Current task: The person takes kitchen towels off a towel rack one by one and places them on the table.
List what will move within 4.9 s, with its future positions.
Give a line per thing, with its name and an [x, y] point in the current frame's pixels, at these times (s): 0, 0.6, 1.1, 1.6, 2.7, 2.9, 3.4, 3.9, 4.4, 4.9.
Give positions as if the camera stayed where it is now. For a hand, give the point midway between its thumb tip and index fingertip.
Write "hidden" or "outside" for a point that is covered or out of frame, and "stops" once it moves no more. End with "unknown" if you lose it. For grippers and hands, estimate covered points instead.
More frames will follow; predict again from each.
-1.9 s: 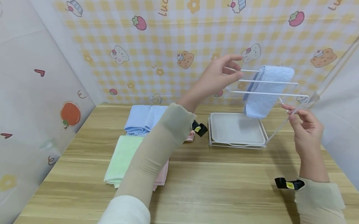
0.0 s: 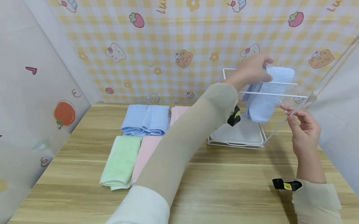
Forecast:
light blue folded towel: [269, 93] [268, 91] [267, 91] [266, 89] [274, 80] [277, 76] [277, 68] [268, 66] [250, 60] [231, 62]
left hand: [273, 68] [267, 68] [268, 67] [269, 65] [279, 58] [280, 56] [272, 54] [254, 58] [226, 55] [204, 55]

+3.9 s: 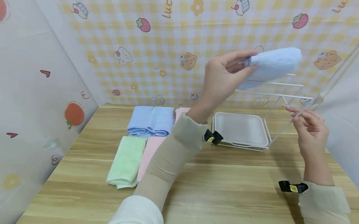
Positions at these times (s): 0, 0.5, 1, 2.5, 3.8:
light blue folded towel: [270, 67] [251, 61] [233, 64] [189, 138] [186, 162]
left hand: [256, 60] [228, 57] [207, 58] [176, 113] [174, 140]

